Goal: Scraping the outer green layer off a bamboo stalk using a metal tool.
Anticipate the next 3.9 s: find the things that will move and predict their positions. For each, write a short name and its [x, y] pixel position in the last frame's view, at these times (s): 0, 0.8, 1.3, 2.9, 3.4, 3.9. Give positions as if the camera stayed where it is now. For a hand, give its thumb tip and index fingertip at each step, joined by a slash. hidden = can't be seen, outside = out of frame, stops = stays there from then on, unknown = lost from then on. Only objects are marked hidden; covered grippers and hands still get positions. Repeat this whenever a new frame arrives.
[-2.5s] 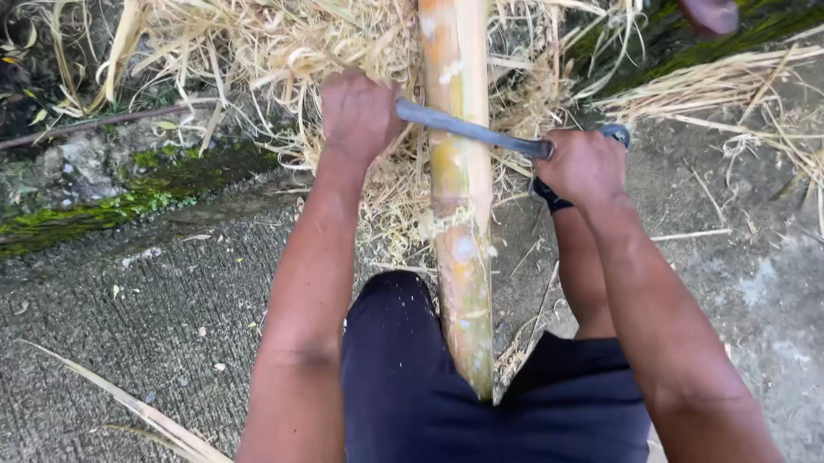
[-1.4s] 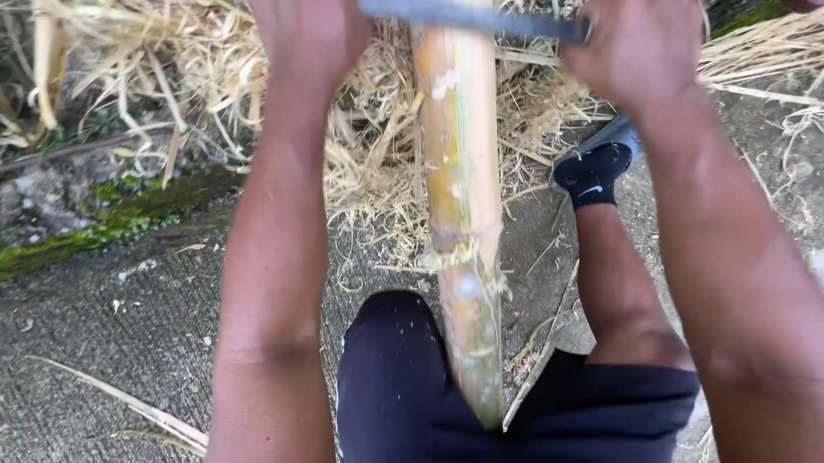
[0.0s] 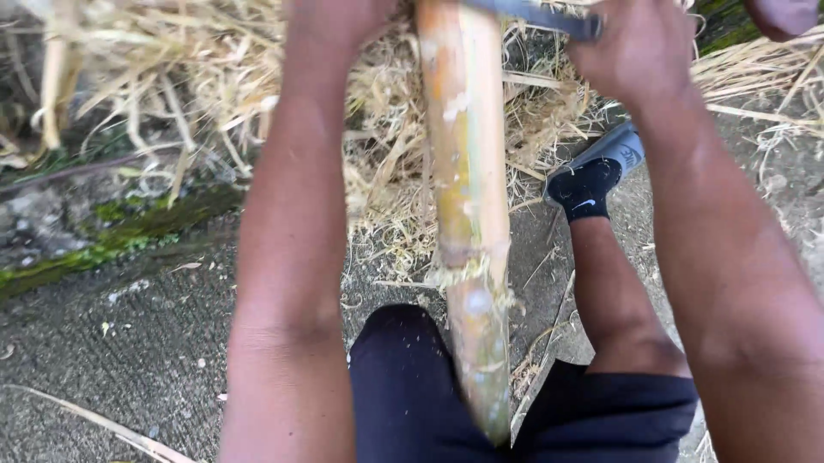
long metal scraping blade: [515, 10] [495, 114] outside [508, 141] outside outside
left hand: outside/[392, 11] [405, 106]/[384, 101] outside [421, 123]/[410, 122] outside outside
right hand: [585, 39]/[593, 52] [571, 102]/[581, 100] unknown

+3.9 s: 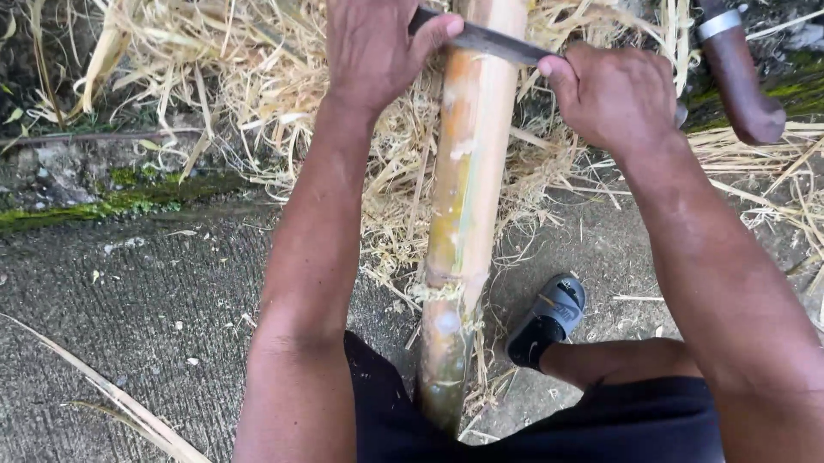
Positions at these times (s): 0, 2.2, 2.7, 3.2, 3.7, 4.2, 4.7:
long metal scraping blade: [505, 48] [487, 162] [498, 138] [532, 41] [486, 280] [499, 220] [514, 152]
left hand: [463, 27]/outside [448, 174]/[405, 149] [465, 139]/[428, 119] unknown
right hand: [543, 60]/[577, 80] [522, 181]/[570, 201] [545, 168]/[585, 193] [566, 63]/[604, 74] [518, 293]/[547, 296] outside [563, 172]/[604, 202]

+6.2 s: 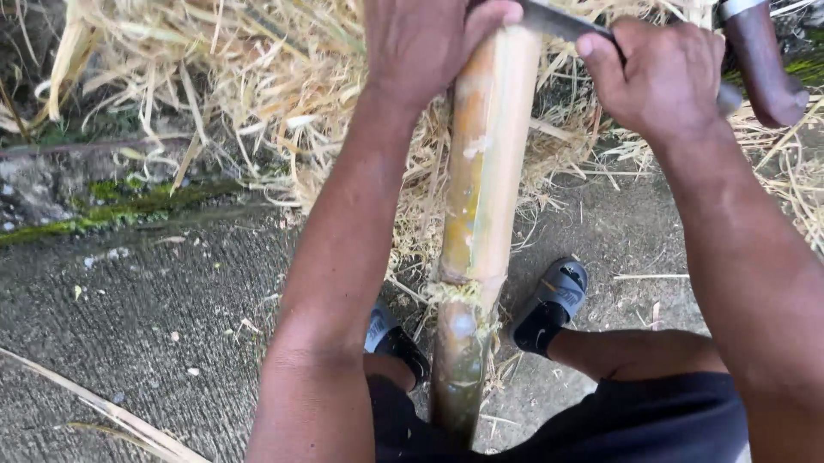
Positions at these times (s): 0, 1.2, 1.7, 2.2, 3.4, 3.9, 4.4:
long metal scraping blade: [554, 19] [520, 77] [521, 75] [523, 73] hidden [516, 64] [470, 278]
right hand: [595, 44]/[622, 59] [549, 95]/[578, 123] outside [558, 96]/[592, 119] unknown

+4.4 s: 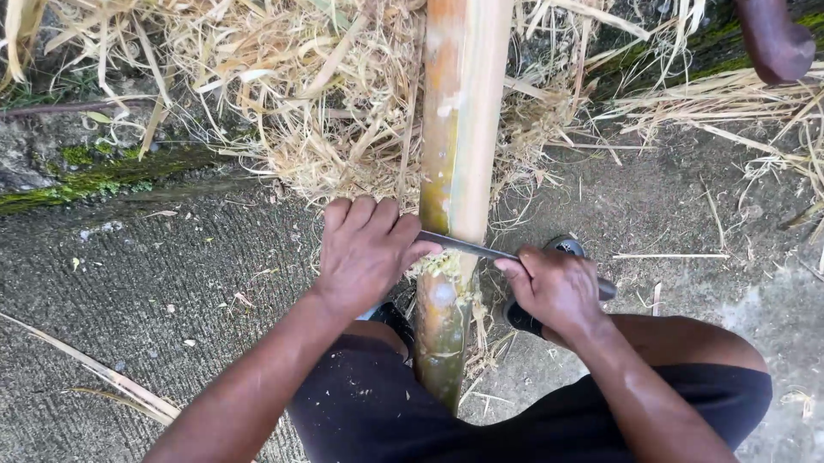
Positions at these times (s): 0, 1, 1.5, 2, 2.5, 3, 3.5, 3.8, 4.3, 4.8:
long metal scraping blade: [471, 248] [469, 259] [476, 241] [473, 260] [476, 256] [484, 229] [485, 244] [494, 149] [489, 107] [500, 30]
left hand: [440, 253]/[409, 233] [440, 251]/[416, 231] [443, 229]/[419, 211] [444, 255]/[428, 236] [444, 237]/[431, 223] [458, 216]/[443, 197] [457, 227]/[443, 210] [469, 152]/[446, 129] [461, 104]/[432, 68] unknown
right hand: [500, 262]/[530, 276] [500, 266]/[524, 278] [508, 245]/[528, 251] [501, 270]/[523, 282] [506, 256]/[528, 269] [514, 238]/[529, 254] [516, 252]/[527, 263] [523, 172]/[540, 194] [522, 125]/[543, 143] unknown

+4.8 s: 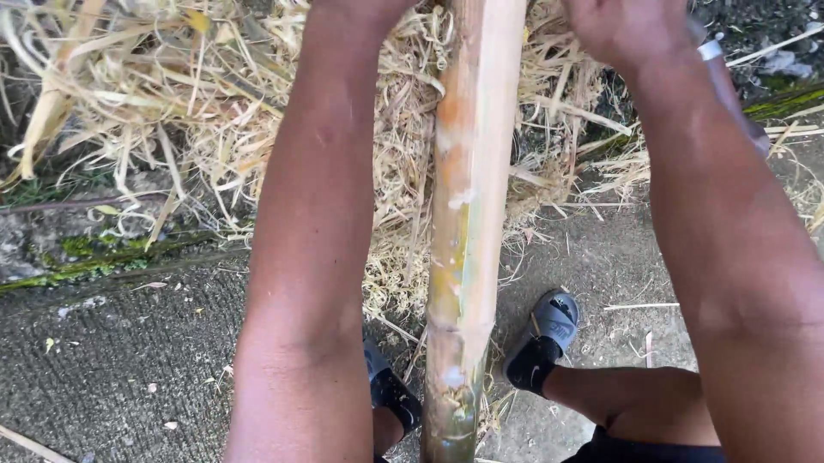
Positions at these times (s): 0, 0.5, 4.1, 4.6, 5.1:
long metal scraping blade: [478, 126] [485, 47] outside [509, 142] outside

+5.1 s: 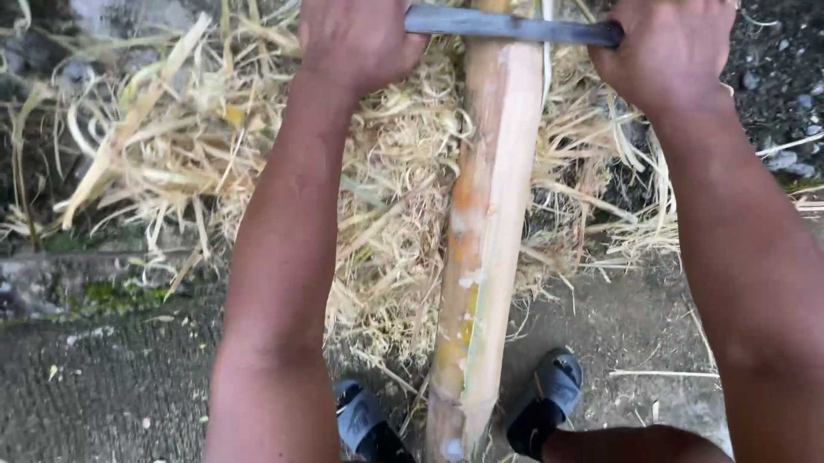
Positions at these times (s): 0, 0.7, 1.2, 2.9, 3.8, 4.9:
long metal scraping blade: [515, 27] [521, 177] [515, 81] [494, 188] outside [529, 57]
left hand: [405, 38]/[396, 23] [420, 121]/[402, 140] [414, 62]/[394, 64] [405, 144]/[382, 150] unknown
right hand: [603, 42]/[625, 43] [610, 167]/[619, 174] [598, 91]/[617, 91] [574, 193]/[589, 205] [637, 23]/outside [625, 96]/[640, 112]

